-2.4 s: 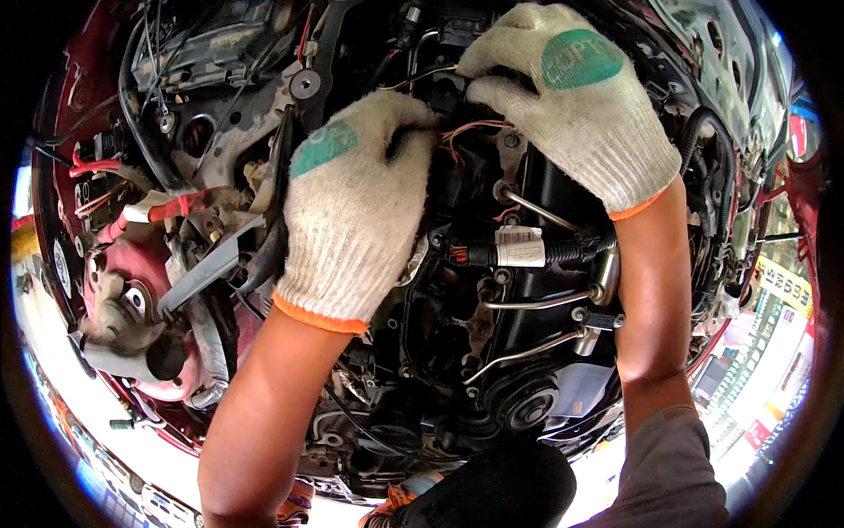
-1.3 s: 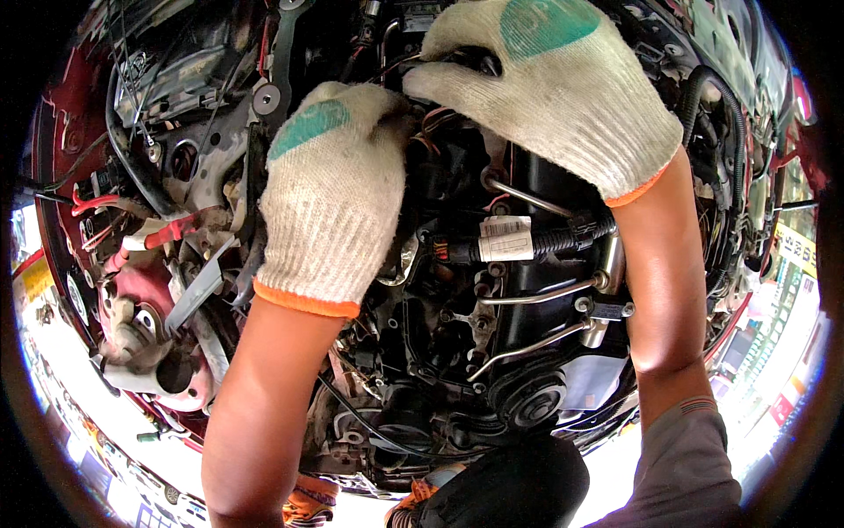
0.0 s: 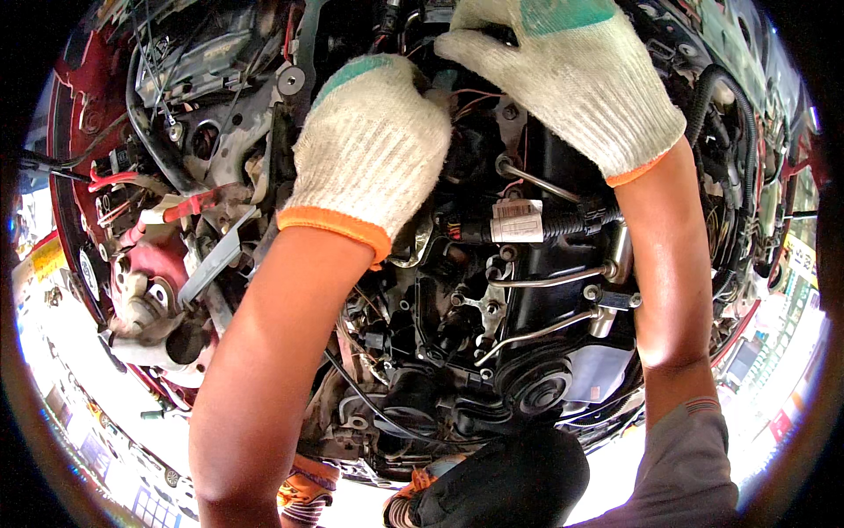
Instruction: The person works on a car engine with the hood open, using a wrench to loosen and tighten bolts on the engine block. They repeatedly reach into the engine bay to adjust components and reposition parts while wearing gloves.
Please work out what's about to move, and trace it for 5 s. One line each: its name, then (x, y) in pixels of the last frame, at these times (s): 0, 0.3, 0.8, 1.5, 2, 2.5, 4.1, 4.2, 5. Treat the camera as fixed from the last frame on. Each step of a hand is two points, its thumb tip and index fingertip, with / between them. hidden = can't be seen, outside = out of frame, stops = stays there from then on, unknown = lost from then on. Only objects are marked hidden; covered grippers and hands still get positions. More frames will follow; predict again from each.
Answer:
engine wiring harness with thin colored wires: (462, 103) (458, 104) (465, 103) (464, 103) (465, 104) (463, 104) (445, 95) (434, 105) (437, 111)
left hand: (437, 90)/(400, 92) (432, 95)/(394, 86) (441, 86)/(401, 87) (428, 93)/(394, 84) (430, 91)/(394, 92) (433, 89)/(402, 84) (442, 52)/(443, 30) (436, 57)/(437, 33) (378, 73)/(443, 28)
right hand: (465, 46)/(475, 25) (462, 34)/(479, 22) (468, 38)/(480, 21) (467, 21)/(491, 11) (525, 35)/(516, 17) (512, 19)/(503, 8) (508, 37)/(497, 1) (516, 50)/(501, 4) (524, 45)/(529, 20)

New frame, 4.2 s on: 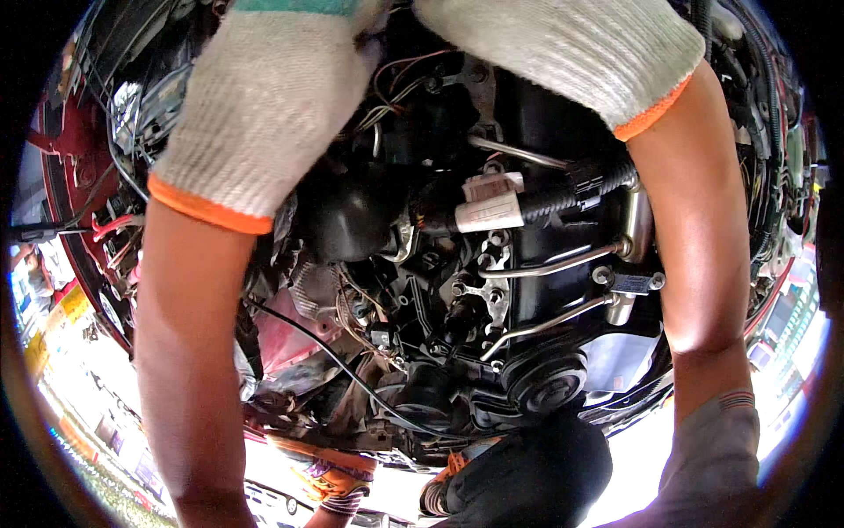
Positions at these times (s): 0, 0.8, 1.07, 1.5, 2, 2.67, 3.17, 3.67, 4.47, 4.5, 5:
engine wiring harness with thin colored wires: (392, 79) (403, 84) (401, 81) (412, 75) (416, 63) (420, 48) (421, 50) (435, 70) hidden hidden hidden
left hand: (387, 24)/outside (338, 57)/outside (357, 52)/(396, 13) (376, 32)/(393, 5) (402, 53)/(363, 23) (389, 84)/(365, 43) (398, 98)/(367, 53) (431, 95)/(415, 53) (453, 102)/(450, 74) stops
right hand: outside outside (518, 24)/outside outside outside outside outside outside (474, 23)/outside (475, 25)/outside (459, 4)/outside

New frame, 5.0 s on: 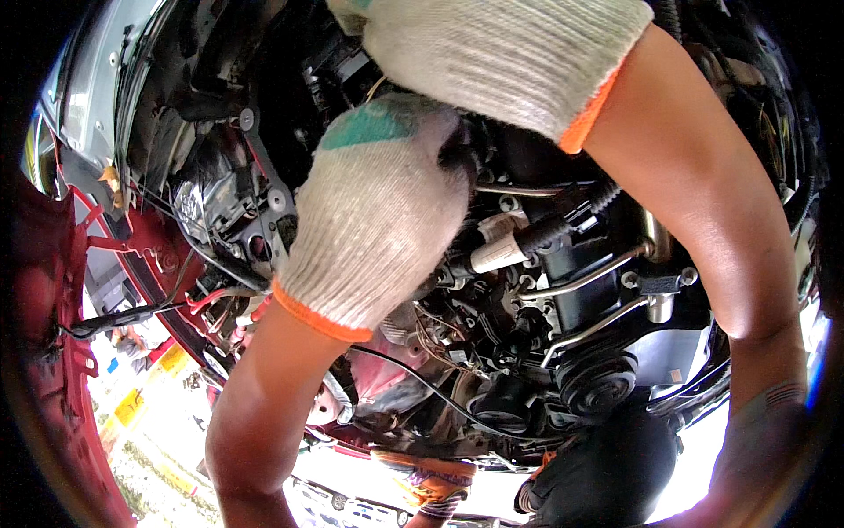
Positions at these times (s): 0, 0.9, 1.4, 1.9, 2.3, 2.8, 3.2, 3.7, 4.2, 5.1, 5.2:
left hand: (455, 154)/(447, 127) (417, 158)/(407, 124) (428, 158)/(436, 119) (411, 156)/(425, 111) (439, 160)/(437, 127) (451, 178)/(469, 129) (456, 169)/(462, 131) (453, 158)/(442, 115) (457, 160)/(442, 124) (445, 168)/(429, 151) (445, 161)/(430, 147)
right hand: (420, 67)/(428, 41) (455, 80)/(459, 43) (424, 84)/(391, 57) unknown

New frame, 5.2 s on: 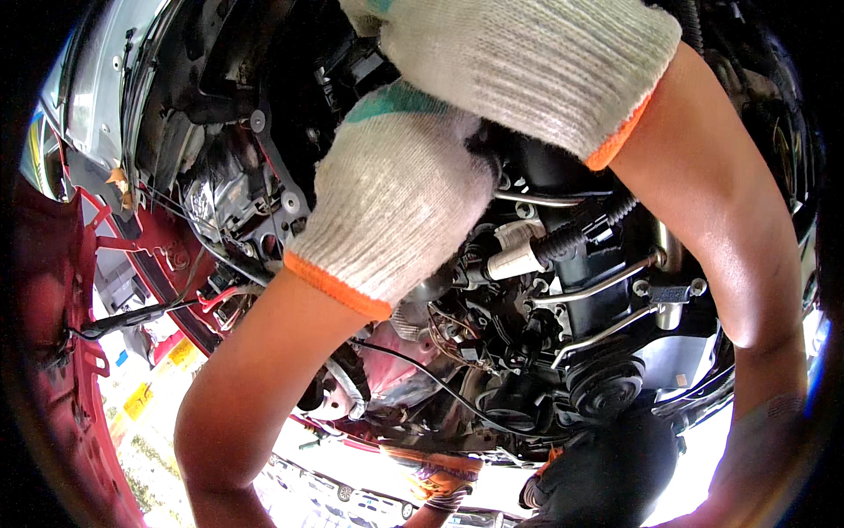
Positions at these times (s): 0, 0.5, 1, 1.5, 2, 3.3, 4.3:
engine wiring harness with thin colored wires: hidden hidden hidden (425, 171) (404, 184) (401, 149) (400, 165)
left hand: (462, 163)/(447, 148) (446, 164)/(428, 146) (454, 150)/(434, 124) (395, 208)/(377, 142) (387, 146)/(362, 114) (443, 197)/(433, 175) (442, 222)/(425, 197)

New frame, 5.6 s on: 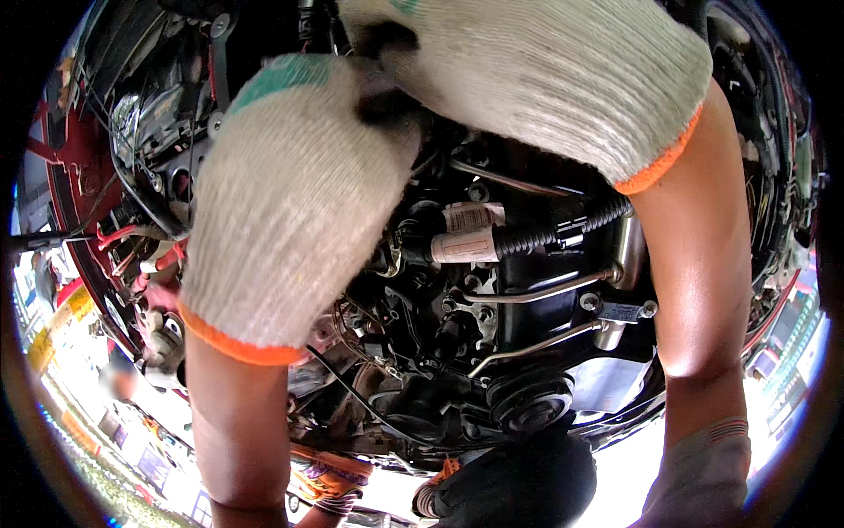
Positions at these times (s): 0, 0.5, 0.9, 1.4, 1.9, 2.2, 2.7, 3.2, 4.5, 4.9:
engine wiring harness with thin colored wires: (419, 152) (422, 152) (424, 143) (416, 123) (416, 130) (396, 135) (407, 143) (416, 123) (376, 113) (376, 113)
left hand: (403, 126)/(369, 103) (398, 129)/(358, 94) (415, 122)/(387, 81) (368, 121)/(375, 99) (365, 155)/(377, 113) (368, 128)/(348, 73) (433, 52)/(416, 10) (403, 91)/(400, 68) (302, 245)/(309, 181) (367, 276)/(311, 212)
right hand: (530, 15)/outside (564, 34)/outside (630, 32)/outside (660, 42)/outside (670, 42)/outside (652, 35)/outside outside outside outside (374, 25)/(362, 6)

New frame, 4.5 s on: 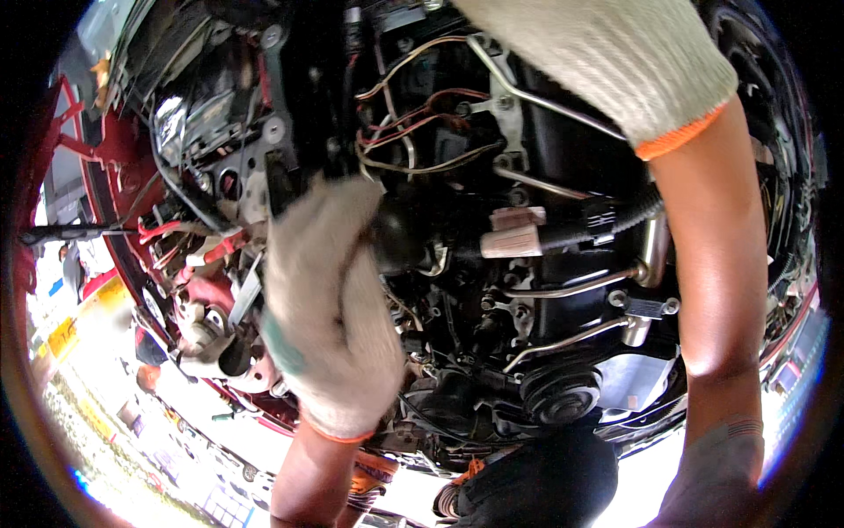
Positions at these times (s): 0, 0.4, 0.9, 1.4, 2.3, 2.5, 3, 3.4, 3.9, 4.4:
engine wiring harness with thin colored wires: (419, 119) (419, 119) (419, 119) (431, 122) (467, 127) (484, 126) (464, 129) (466, 129) (464, 127) (450, 126)
left hand: (347, 246)/(355, 185) (406, 278)/(353, 215) (402, 249)/(385, 209) (394, 257)/(377, 218) (411, 335)/(409, 302) (423, 331)/(426, 303) (419, 297)/(420, 284) (423, 300)/(401, 270) (416, 304)/(426, 292) (411, 300)/(409, 282)
right hand: outside (415, 38)/(402, 19) (441, 30)/(402, 22) (375, 104)/(380, 59) (392, 73)/(384, 62) (395, 71)/(381, 65) (383, 77)/(362, 74) (401, 72)/(366, 61) (400, 80)/(389, 67) (365, 81)/(386, 60)

